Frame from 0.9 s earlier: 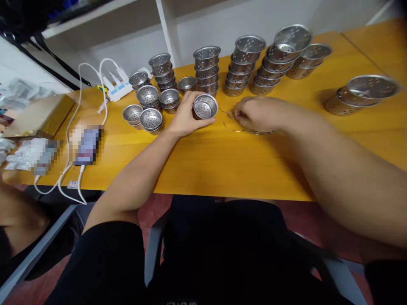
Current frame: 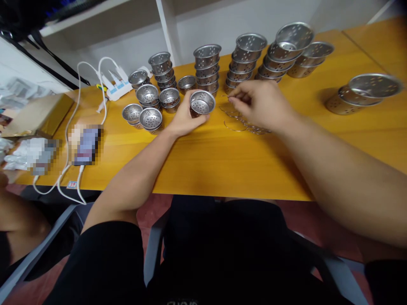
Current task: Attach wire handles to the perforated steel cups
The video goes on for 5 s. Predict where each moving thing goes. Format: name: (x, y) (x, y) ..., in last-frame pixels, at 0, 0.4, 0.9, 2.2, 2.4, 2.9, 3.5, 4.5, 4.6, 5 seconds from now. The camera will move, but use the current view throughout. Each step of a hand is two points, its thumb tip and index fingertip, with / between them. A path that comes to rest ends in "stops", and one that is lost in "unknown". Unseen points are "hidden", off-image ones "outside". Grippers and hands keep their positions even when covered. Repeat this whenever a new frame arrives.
perforated steel cup: (202, 104) (204, 108) (211, 110) (210, 113) (211, 112) (209, 111) (207, 111) (205, 115) (201, 117) (192, 117)
curved wire handle: (226, 102) (224, 103) (221, 103) (215, 114) (215, 113) (214, 112) (208, 114) hidden hidden hidden
left hand: (213, 113)/(203, 92) (216, 122)/(206, 96) (219, 124)/(212, 99) (220, 129)/(216, 104) (220, 128)/(216, 103) (218, 125)/(213, 100) (215, 126)/(211, 100) (207, 128)/(210, 101) (200, 129)/(206, 107) (193, 128)/(196, 111)
right hand: (228, 99)/(221, 100) (221, 95)/(217, 94) (214, 100)/(212, 101) (218, 117)/(223, 113) (214, 118)/(223, 112) (215, 111)/(218, 104) (217, 126)/(207, 117) (215, 125)/(207, 115) stops

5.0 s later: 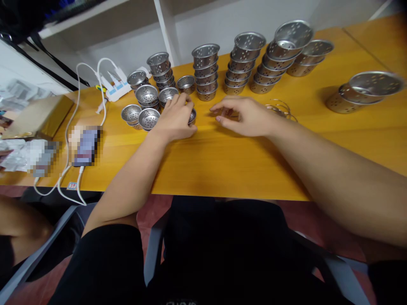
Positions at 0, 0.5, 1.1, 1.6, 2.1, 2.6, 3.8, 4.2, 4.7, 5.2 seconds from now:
perforated steel cup: (191, 117) (175, 113) stops
perforated steel cup: (167, 96) (168, 94) (178, 83) (220, 96) (216, 102) (211, 105) (212, 116) (209, 114) (206, 111) (207, 110)
perforated steel cup: (173, 104) (178, 98) (184, 91) (226, 104) (225, 107) (222, 105) hidden (230, 97) (224, 100) (224, 100)
left hand: (192, 128)/(196, 111) (197, 112)/(186, 110) (191, 103)/(191, 95) (212, 114)/(219, 111) (217, 114)/(217, 103) (220, 116)/(211, 86) (209, 129)/(218, 104) (212, 124)/(211, 93) (207, 120)/(206, 92) (208, 121)/(207, 94)
right hand: (214, 123)/(207, 116) (215, 122)/(208, 118) (215, 121)/(208, 117) (210, 118)/(213, 91) (210, 122)/(207, 98) (209, 123)/(206, 93) unknown

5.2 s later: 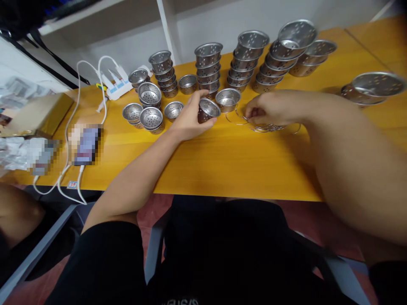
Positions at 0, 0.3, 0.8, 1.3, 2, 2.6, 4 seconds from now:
perforated steel cup: (209, 109) (208, 110) (209, 107) (206, 109) (213, 107) (220, 111) (213, 110)
curved wire handle: hidden hidden (244, 96) (243, 90) (223, 100) (220, 110) (216, 113)
left hand: (209, 120)/(209, 93) (209, 120)/(208, 93) (215, 123)/(209, 96) (216, 127)/(211, 98) (225, 127)/(211, 92) (231, 132)/(219, 98) (221, 125)/(216, 98)
right hand: (251, 119)/(249, 122) (248, 117)/(248, 121) (248, 89)/(242, 89) (249, 85)/(242, 83) (218, 95)/(221, 97) (215, 96)/(213, 87) (217, 116)/(222, 110)

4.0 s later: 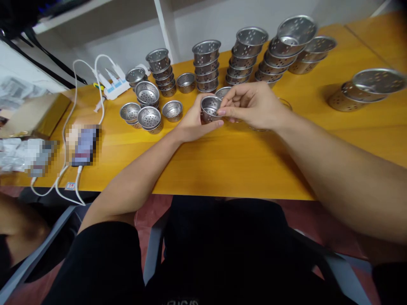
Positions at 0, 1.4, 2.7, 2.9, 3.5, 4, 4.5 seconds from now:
perforated steel cup: (211, 108) (181, 93) (166, 102) stops
perforated steel cup: (224, 92) (224, 92) (224, 98) (224, 98) (207, 108) (202, 104) (202, 104)
left hand: (220, 124)/(214, 97) (184, 108)/(177, 70) (181, 111)/(187, 96) (195, 114)/(201, 96) (215, 118)/(203, 84) (210, 115)/(197, 87) (211, 116)/(200, 90)
right hand: (215, 115)/(221, 109) (236, 81)/(232, 84) (226, 90)/(218, 87) (226, 96)/(221, 91) (217, 117)/(214, 114) (239, 114)/(241, 114) (241, 114)/(232, 113)

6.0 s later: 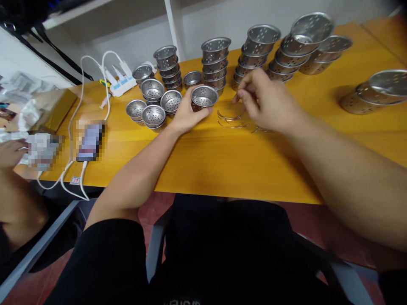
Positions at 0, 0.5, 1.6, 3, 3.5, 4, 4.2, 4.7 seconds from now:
perforated steel cup: (204, 98) (219, 114) (220, 112) (214, 106) (218, 108) (218, 108) (220, 107) (214, 107)
curved wire handle: (237, 104) (238, 90) (227, 102) (238, 82) (227, 97) (225, 101) (224, 102) (217, 107)
left hand: (213, 110)/(204, 87) (224, 135)/(230, 102) (225, 130)/(230, 107) (223, 124)/(219, 93) (225, 125)/(218, 94) (228, 125)/(220, 95) (229, 128)/(221, 95) (227, 122)/(221, 99)
right hand: (238, 94)/(230, 90) (230, 81)/(246, 83) (224, 104)/(219, 104) (231, 93)/(237, 87) (222, 100)/(226, 100) (219, 103)/(224, 104) (218, 103)/(223, 100) (221, 106)/(222, 108)

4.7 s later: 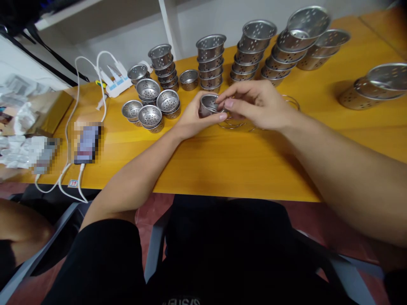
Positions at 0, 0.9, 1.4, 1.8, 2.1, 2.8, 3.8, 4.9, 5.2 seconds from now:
perforated steel cup: (211, 106) (212, 107) (210, 103) (211, 104) (209, 99) (170, 89) (166, 94) stops
perforated steel cup: (189, 80) (189, 80) (189, 80) (189, 80) (189, 80) (189, 80) (189, 80) (191, 92) (205, 100)
left hand: (224, 121)/(218, 98) (222, 126)/(217, 97) (222, 117)/(212, 91) (224, 115)/(213, 90) (224, 111)/(209, 82) (182, 97)/(171, 71) (206, 108)/(205, 78) (204, 111)/(203, 97) (208, 111)/(206, 106)
right hand: (216, 105)/(218, 107) (218, 117)/(225, 112) (220, 108)/(218, 98) (219, 119)/(213, 112) (222, 108)/(216, 100) (220, 107)/(218, 100) (218, 108)/(218, 103) (217, 112)/(217, 107) (221, 126)/(222, 119)

